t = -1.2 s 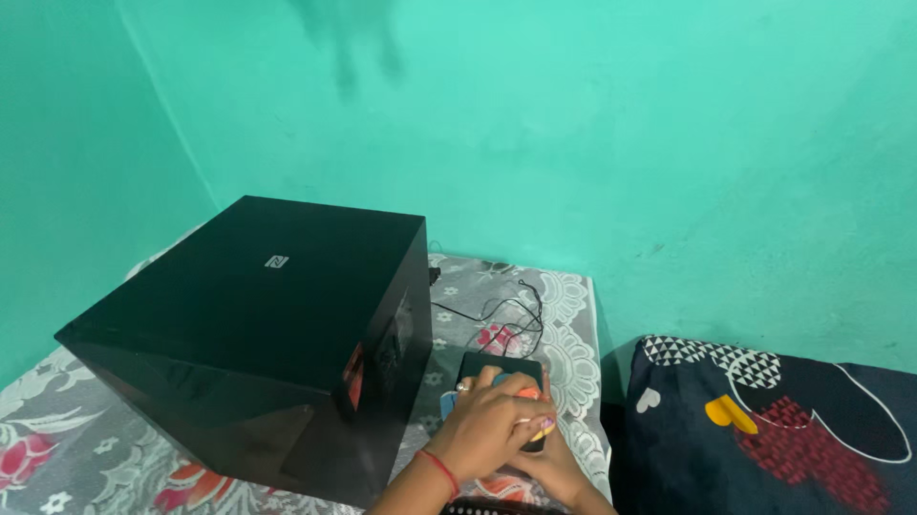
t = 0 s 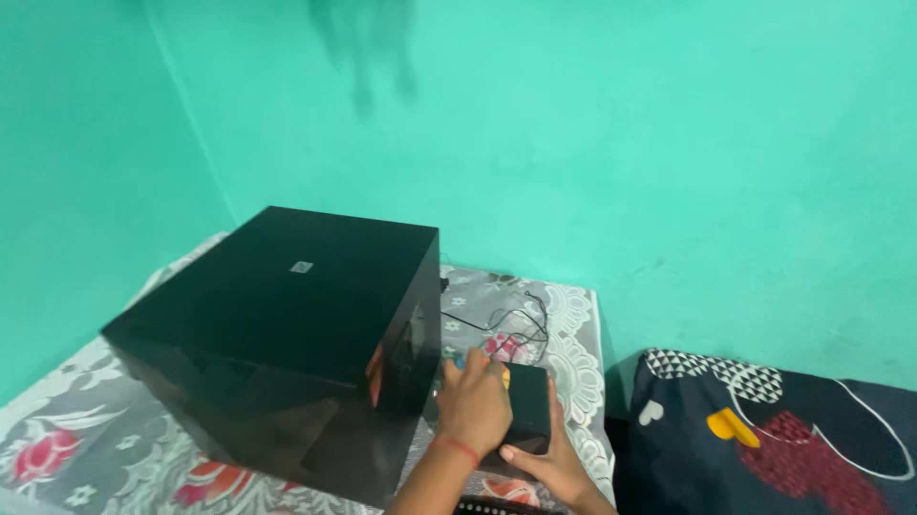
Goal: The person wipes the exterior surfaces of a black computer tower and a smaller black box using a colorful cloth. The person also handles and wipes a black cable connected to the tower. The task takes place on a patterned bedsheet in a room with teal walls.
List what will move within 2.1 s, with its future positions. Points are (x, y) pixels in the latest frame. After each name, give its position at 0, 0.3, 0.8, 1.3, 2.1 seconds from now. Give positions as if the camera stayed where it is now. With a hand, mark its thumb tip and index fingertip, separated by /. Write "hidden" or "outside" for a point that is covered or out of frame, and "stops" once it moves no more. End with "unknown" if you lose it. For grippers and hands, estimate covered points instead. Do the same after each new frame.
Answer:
colorful cloth: (476, 381) (457, 396) (495, 398) (509, 392) (478, 391)
left hand: (500, 389)/(501, 370) (508, 418)/(499, 412) (531, 432)/(528, 418) (555, 421)/(559, 395) (477, 398)/(490, 376)
right hand: (503, 450)/(550, 373) (508, 447)/(550, 375) (506, 455)/(550, 379) (512, 447)/(523, 393) (502, 450)/(548, 373)

